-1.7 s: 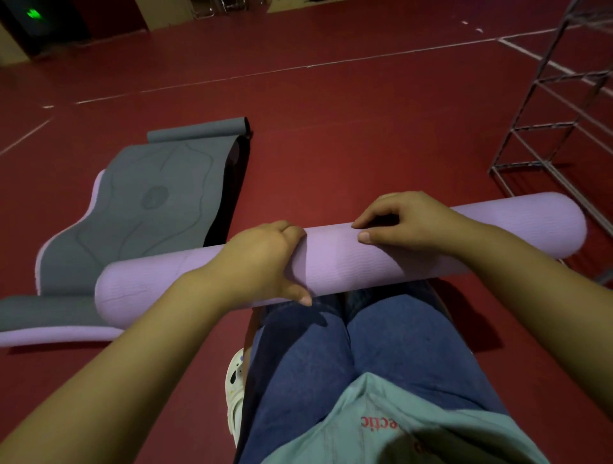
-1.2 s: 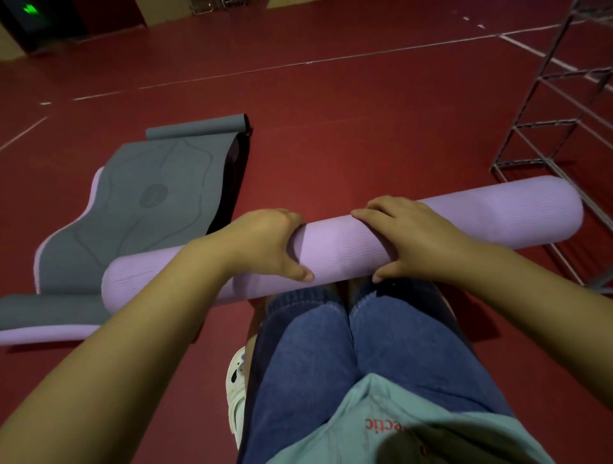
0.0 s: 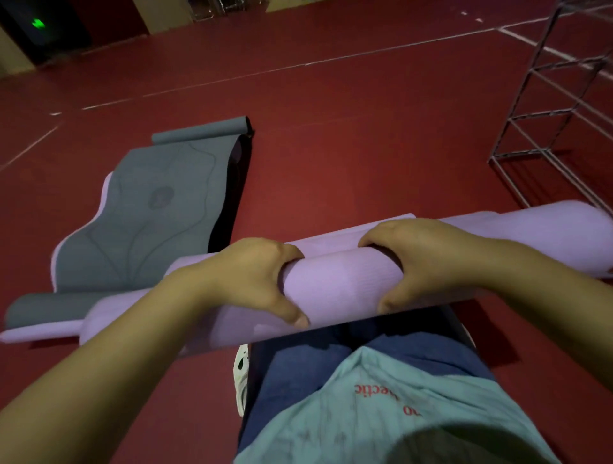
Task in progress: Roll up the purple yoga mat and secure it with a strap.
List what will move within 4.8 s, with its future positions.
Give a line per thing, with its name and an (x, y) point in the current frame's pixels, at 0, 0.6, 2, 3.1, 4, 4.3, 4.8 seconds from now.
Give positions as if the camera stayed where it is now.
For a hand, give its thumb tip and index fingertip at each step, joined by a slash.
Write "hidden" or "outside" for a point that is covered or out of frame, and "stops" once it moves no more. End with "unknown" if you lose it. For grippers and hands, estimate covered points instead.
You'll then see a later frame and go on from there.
purple yoga mat: (347, 284) (336, 270) (330, 241) (326, 227) (332, 282) (330, 274) (330, 265)
left hand: (308, 326)/(307, 273) (301, 288)/(303, 269) (305, 248)/(304, 210) (304, 263)/(291, 211) (300, 328)/(298, 260) (295, 303)/(298, 256) (294, 281)/(296, 257)
right hand: (376, 310)/(353, 251) (351, 272)/(328, 234) (336, 221)/(328, 206) (348, 253)/(329, 197) (360, 308)/(331, 253) (357, 286)/(331, 244) (356, 269)/(329, 225)

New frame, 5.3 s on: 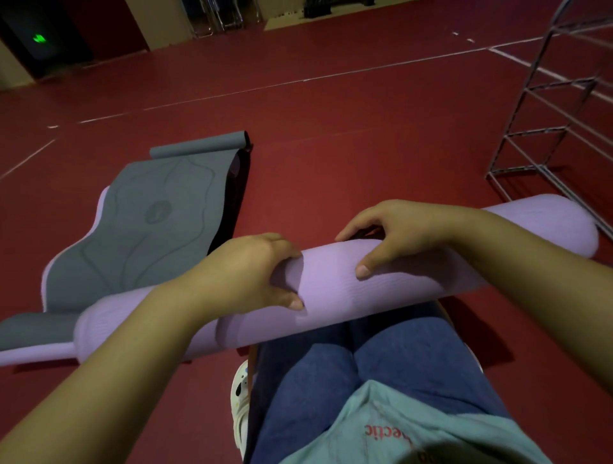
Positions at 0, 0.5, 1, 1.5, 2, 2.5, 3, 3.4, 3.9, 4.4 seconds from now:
purple yoga mat: (337, 282) (336, 272) (338, 259) (334, 248) (331, 222) (357, 311) (340, 301) (340, 288) (339, 279) (335, 265)
left hand: (306, 302)/(306, 251) (298, 271)/(303, 243) (310, 296)/(306, 237) (307, 288)/(301, 230) (297, 255)/(292, 190) (316, 359)/(318, 282) (310, 325)/(321, 284) (307, 296)/(308, 246) (309, 292)/(308, 243) (309, 292)/(307, 233)
right hand: (354, 276)/(334, 245) (365, 277)/(339, 233) (356, 245)/(336, 219) (363, 277)/(340, 204) (369, 253)/(346, 183) (398, 351)/(360, 271) (367, 319)/(332, 254) (354, 283)/(330, 244) (350, 262)/(330, 235) (344, 250)/(327, 224)

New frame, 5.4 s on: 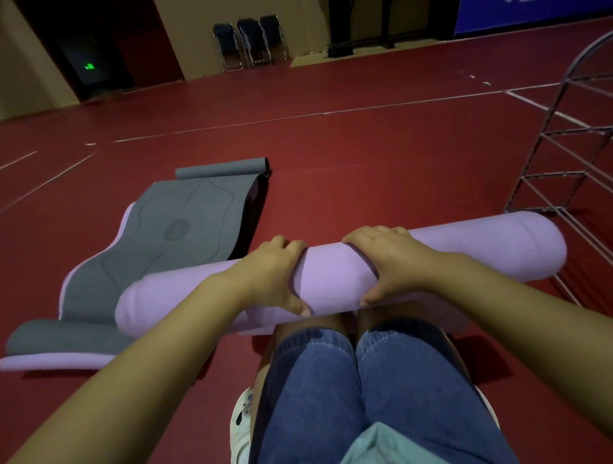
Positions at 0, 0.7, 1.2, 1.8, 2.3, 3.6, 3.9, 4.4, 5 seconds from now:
purple yoga mat: (340, 277) (337, 277) (350, 337) (354, 335) (360, 318) (355, 283) (350, 279) (351, 275) (354, 317)
left hand: (308, 316)/(306, 248) (302, 307)/(299, 247) (300, 396)/(315, 294) (304, 369)/(315, 328) (343, 353)/(347, 288) (328, 298)/(329, 252) (317, 302)/(322, 238) (308, 310)/(314, 238) (310, 375)/(323, 275)
right hand: (359, 301)/(340, 240) (371, 306)/(350, 243) (403, 387)/(370, 294) (373, 355)/(351, 298) (361, 304)/(347, 279) (369, 302)/(357, 249) (366, 284)/(353, 240) (366, 303)/(348, 238) (397, 371)/(370, 283)

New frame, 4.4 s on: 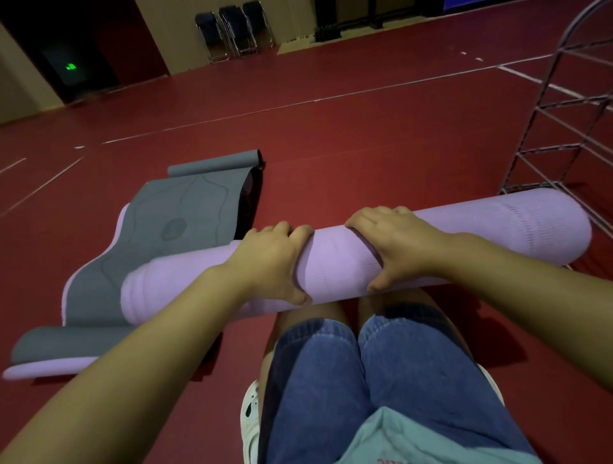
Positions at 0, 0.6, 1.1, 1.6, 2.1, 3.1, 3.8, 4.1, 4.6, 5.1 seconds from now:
purple yoga mat: (350, 262) (353, 304) (355, 302) (351, 287) (355, 273) (344, 303) (343, 290) (345, 283) (345, 262) (334, 283)
left hand: (308, 300)/(310, 228) (313, 364)/(320, 264) (308, 351)/(324, 276) (298, 311)/(313, 275) (323, 323)/(312, 256) (306, 373)/(298, 284) (316, 339)/(306, 268) (312, 314)/(310, 258) (328, 311)/(315, 232) (299, 339)/(295, 261)
right hand: (366, 289)/(344, 225) (400, 355)/(368, 269) (382, 334)/(348, 276) (368, 285)/(342, 250) (355, 248)/(340, 231) (374, 332)/(341, 258) (327, 232)/(340, 244) (383, 291)/(348, 239) (358, 238)/(345, 229) (351, 254)/(344, 245)

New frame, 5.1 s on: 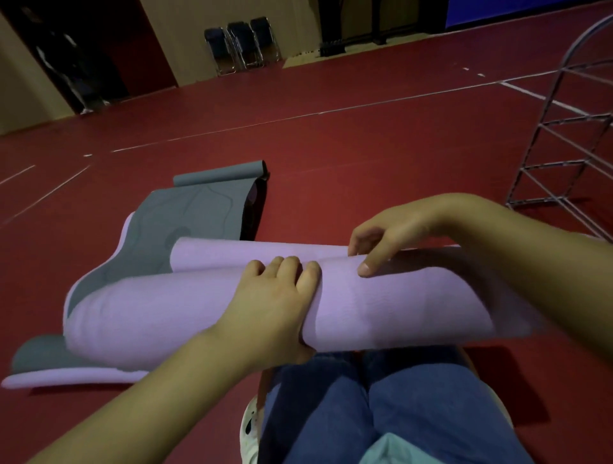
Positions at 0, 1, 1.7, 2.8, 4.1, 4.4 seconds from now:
purple yoga mat: (340, 301) (342, 325) (347, 312) (342, 273) (286, 313) (330, 350)
left hand: (304, 359)/(300, 277) (321, 379)/(316, 291) (314, 347)/(323, 276) (295, 290)/(292, 293) unknown
right hand: (358, 272)/(350, 262) (339, 271)/(333, 256) (367, 269)/(364, 248) (337, 270)/(329, 238) (397, 292)/(365, 228) (402, 331)/(375, 240)

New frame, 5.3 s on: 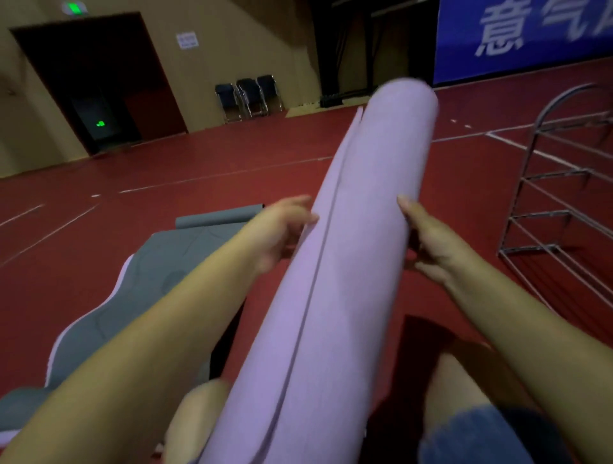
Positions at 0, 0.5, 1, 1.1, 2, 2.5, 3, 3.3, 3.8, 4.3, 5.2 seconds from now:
purple yoga mat: (340, 277) (327, 249) (324, 279) (324, 278) (300, 303) (298, 325) (302, 339) (315, 336) (394, 224) (438, 290) (436, 291)
black looped strap: hidden hidden hidden hidden hidden hidden hidden hidden hidden outside (535, 392)
left hand: (320, 222)/(321, 202) (289, 246)/(308, 210) (290, 214)/(293, 223) (292, 224)/(285, 214) (264, 207)/(256, 186) (248, 218)/(245, 209) (267, 228)/(255, 251) (302, 250)/(278, 275) (410, 223)/(364, 213) (463, 382)/(458, 346) (433, 339)/(442, 311)
right hand: (392, 199)/(388, 207) (344, 258)/(354, 209) (375, 187)/(349, 192) (372, 162)/(344, 173) (316, 201)/(306, 202) (305, 211)/(313, 184) (305, 221)/(305, 201) (318, 240)/(329, 235) (406, 224)/(419, 209) (531, 385)/(562, 385) (501, 379)/(505, 383)

